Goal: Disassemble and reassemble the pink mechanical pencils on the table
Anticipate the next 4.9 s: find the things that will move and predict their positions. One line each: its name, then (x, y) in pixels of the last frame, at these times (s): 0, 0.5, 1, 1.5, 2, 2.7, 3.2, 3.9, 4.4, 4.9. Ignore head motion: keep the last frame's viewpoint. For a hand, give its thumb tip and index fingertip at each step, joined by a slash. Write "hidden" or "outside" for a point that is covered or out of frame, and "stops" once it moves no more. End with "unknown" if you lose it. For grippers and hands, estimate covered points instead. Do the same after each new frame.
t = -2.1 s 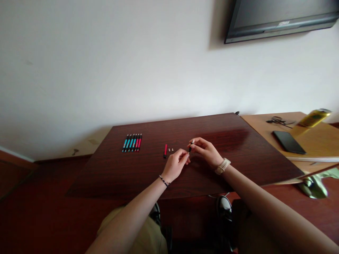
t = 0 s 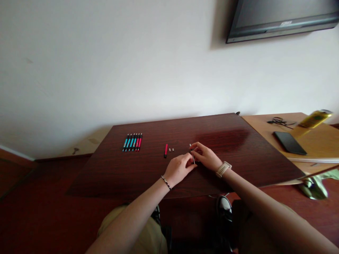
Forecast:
pink pencil barrel: (166, 150) (166, 150) (166, 150) (166, 150) (166, 150) (166, 150) (166, 150) (166, 150) (166, 149) (174, 148)
black pencil grip with silver tip: (191, 148) (197, 146) (196, 141) stops
thin white refill tube: (194, 159) (198, 156) (197, 152) stops
small white mechanism piece: (170, 149) (170, 149) hidden hidden hidden hidden (179, 148) (183, 150) (187, 148) (190, 145)
tiny white mechanism piece: (173, 150) (173, 150) (173, 150) (173, 150) (173, 150) (178, 150) (182, 150) (185, 150) (189, 148) (191, 145)
left hand: (196, 167)/(192, 164) (196, 167)/(191, 165) (177, 152)/(176, 150) (169, 150)/(170, 149) (172, 146)/(173, 147) (173, 150)/(174, 151) (180, 150)/(181, 151) (183, 151)/(186, 154) (171, 148)/(168, 148) (171, 150)/(171, 151)
right hand: (191, 153)/(191, 150) (196, 152)/(193, 146) (196, 147)/(195, 142) (197, 145)/(197, 141) (197, 146)/(196, 141) (197, 146)/(196, 141) (188, 155)/(183, 146) (188, 152)/(186, 151) (190, 148)/(191, 149) (192, 145)/(193, 147)

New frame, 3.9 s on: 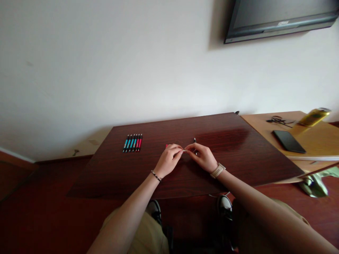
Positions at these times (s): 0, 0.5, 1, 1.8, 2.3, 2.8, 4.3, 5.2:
pink pencil barrel: (167, 145) (166, 150) (174, 148) (183, 149) (183, 148) (181, 144) (182, 144) (190, 151)
black pencil grip with silver tip: (195, 140) (195, 140) (195, 140) (195, 140) (195, 140) (195, 140) (192, 137) (207, 130)
thin white refill tube: (196, 152) (196, 152) (196, 152) (196, 152) (196, 152) (196, 152) hidden (199, 141)
small white mechanism piece: (183, 150) (187, 148) (190, 145) hidden hidden hidden hidden hidden
tiny white mechanism piece: (185, 150) (189, 148) (191, 145) hidden hidden hidden hidden hidden
left hand: (182, 151)/(186, 154) (171, 149)/(168, 148) (171, 150)/(171, 151) (179, 151)/(179, 151) (182, 152)/(184, 150) (182, 148)/(184, 147) (183, 149)/(185, 148) (189, 156)/(191, 155)
right hand: (187, 152)/(186, 151) (190, 148)/(190, 149) (192, 145)/(193, 146) (191, 146)/(190, 145) (190, 149)/(186, 143) (199, 142)/(196, 137) (197, 142)/(195, 138) (203, 138)/(200, 135)

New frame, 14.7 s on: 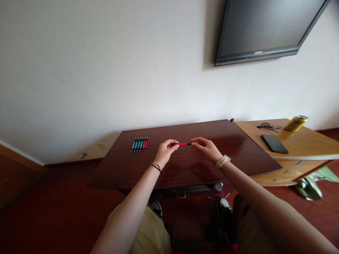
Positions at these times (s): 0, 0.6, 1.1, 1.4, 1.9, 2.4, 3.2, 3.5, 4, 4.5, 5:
left hand: (179, 146)/(179, 143) (179, 146)/(179, 144) (179, 146)/(179, 144) (179, 146)/(179, 144) (180, 147)/(179, 146) (180, 147)/(180, 145) (177, 143)/(178, 142) (171, 141)/(175, 140) stops

